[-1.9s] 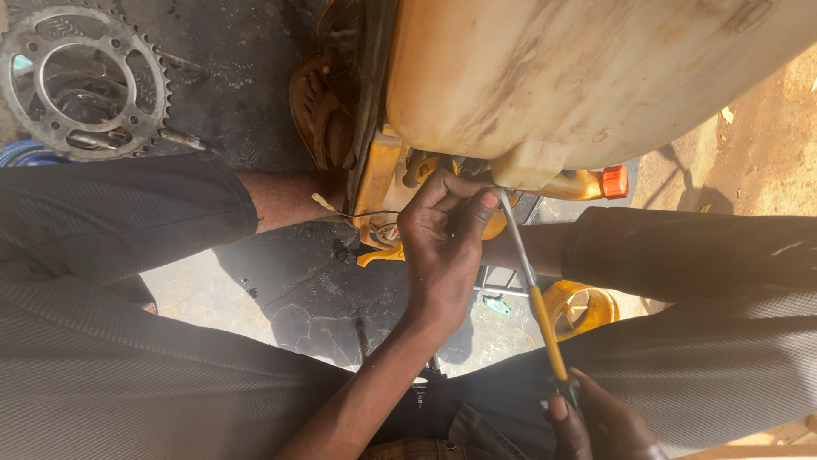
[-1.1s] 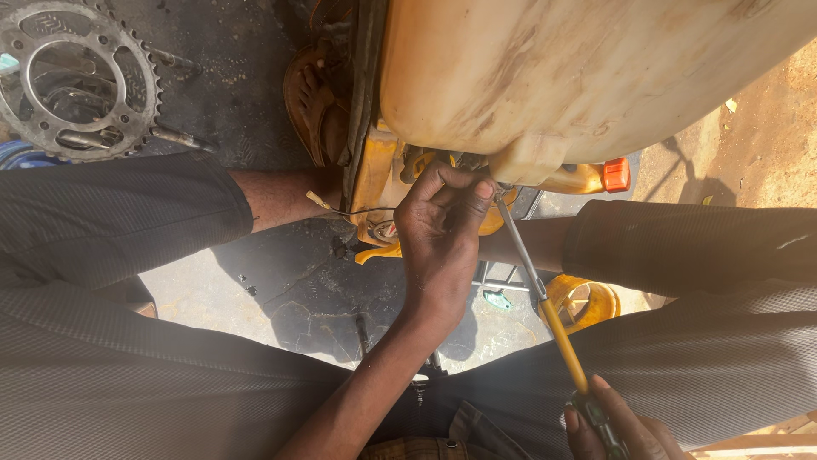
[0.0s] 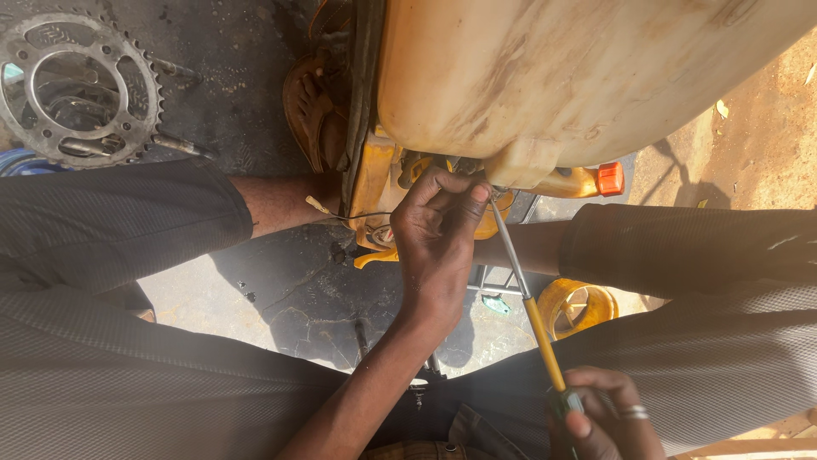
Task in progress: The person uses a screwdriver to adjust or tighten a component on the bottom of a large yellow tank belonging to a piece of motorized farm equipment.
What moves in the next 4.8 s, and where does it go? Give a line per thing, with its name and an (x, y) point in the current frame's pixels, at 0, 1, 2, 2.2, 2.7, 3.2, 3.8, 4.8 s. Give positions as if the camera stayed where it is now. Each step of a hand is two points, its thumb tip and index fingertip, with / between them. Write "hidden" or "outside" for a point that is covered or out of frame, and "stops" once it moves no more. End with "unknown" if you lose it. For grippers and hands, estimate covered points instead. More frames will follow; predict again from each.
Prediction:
long screwdriver with yellow shaft sleeve and green handle: (539, 327) (552, 328) (563, 338) (561, 335) (566, 336) (560, 330) (559, 331) (544, 330)
right hand: (577, 407)/(578, 380) (583, 404)/(597, 395) (591, 418)/(614, 399) (588, 417)/(612, 392) (588, 413)/(612, 390) (579, 412)/(605, 385) (578, 410)/(605, 387) (574, 416)/(573, 394)

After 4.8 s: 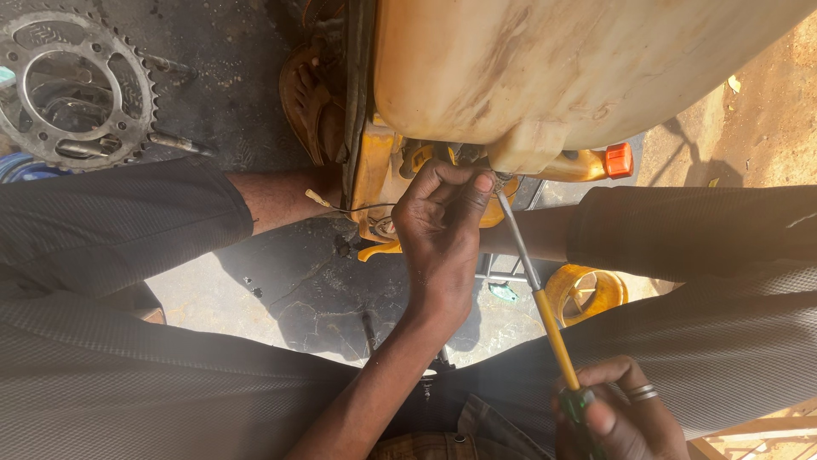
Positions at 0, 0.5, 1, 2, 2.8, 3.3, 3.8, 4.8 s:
long screwdriver with yellow shaft sleeve and green handle: (550, 322) (554, 322) (556, 319) (574, 327) (554, 317) (541, 324) (543, 320) (552, 322)
right hand: (583, 409)/(581, 386) (580, 398)/(588, 369) (588, 406)/(597, 376) (597, 420)/(600, 372) (579, 407)/(570, 358) (578, 402)/(570, 385) (563, 401)/(580, 373) (572, 408)/(581, 378)

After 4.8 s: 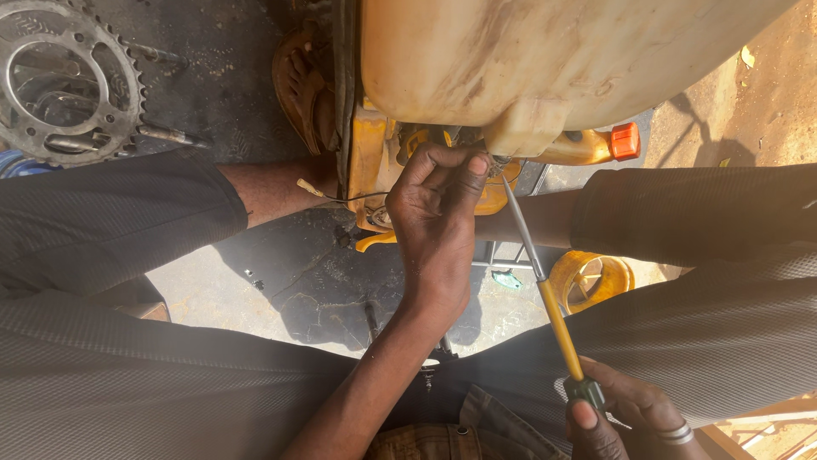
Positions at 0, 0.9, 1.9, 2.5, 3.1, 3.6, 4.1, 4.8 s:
long screwdriver with yellow shaft sleeve and green handle: (557, 314) (544, 313) (542, 310) (534, 314) (538, 304) (537, 316) (542, 314) (542, 309)
right hand: (579, 401)/(588, 371) (577, 408)/(563, 381) (561, 397)/(544, 374) (553, 402)/(548, 371) (555, 407)/(554, 378) (559, 403)/(570, 363) (561, 397)/(572, 360) (577, 399)/(561, 354)

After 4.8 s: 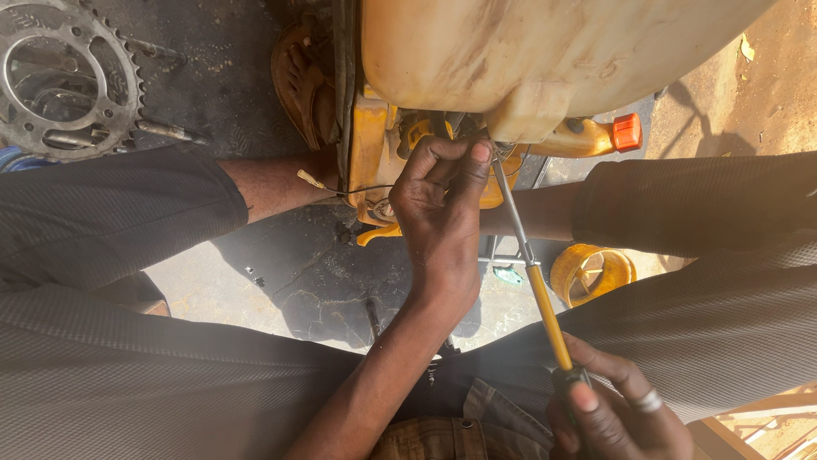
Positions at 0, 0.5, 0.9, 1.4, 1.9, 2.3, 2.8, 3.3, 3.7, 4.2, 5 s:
long screwdriver with yellow shaft sleeve and green handle: (545, 302) (553, 303) (554, 300) (533, 303) (539, 302) (555, 306) (544, 299) (549, 298) (555, 295) (562, 296) (547, 295)
right hand: (581, 391)/(565, 347) (559, 374)/(585, 344) (588, 380)/(567, 349) (571, 379)/(534, 369) (565, 365)/(527, 365) (555, 395)/(560, 358) (556, 384)/(569, 346) (554, 378)/(572, 332) (585, 374)/(549, 335) (586, 386)/(603, 358) (564, 377)/(557, 348)

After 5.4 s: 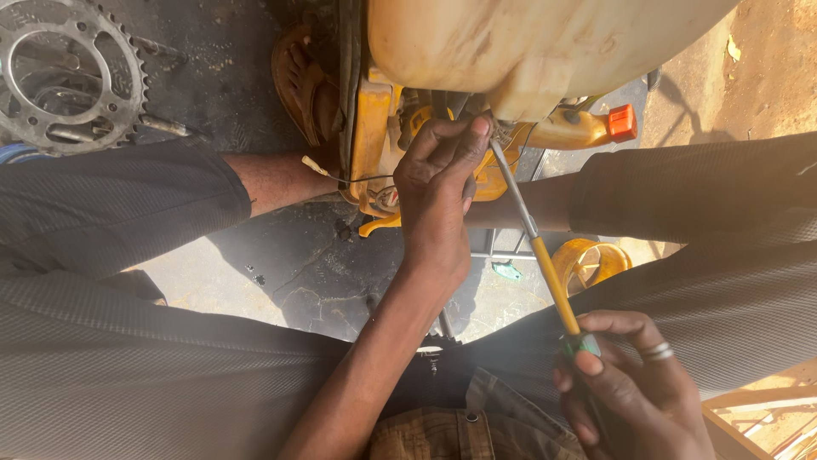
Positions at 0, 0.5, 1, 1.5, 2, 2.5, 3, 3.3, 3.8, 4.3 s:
long screwdriver with yellow shaft sleeve and green handle: (551, 277) (541, 282) (541, 277) (532, 280) (533, 272) (543, 270) (547, 278) (551, 274) stops
right hand: (585, 357)/(578, 324) (563, 368)/(569, 336) (563, 363)/(566, 332) (550, 353)/(555, 326) (544, 367)/(538, 325) (542, 351)/(562, 306) (566, 347)/(581, 318) (563, 342)/(584, 316) stops

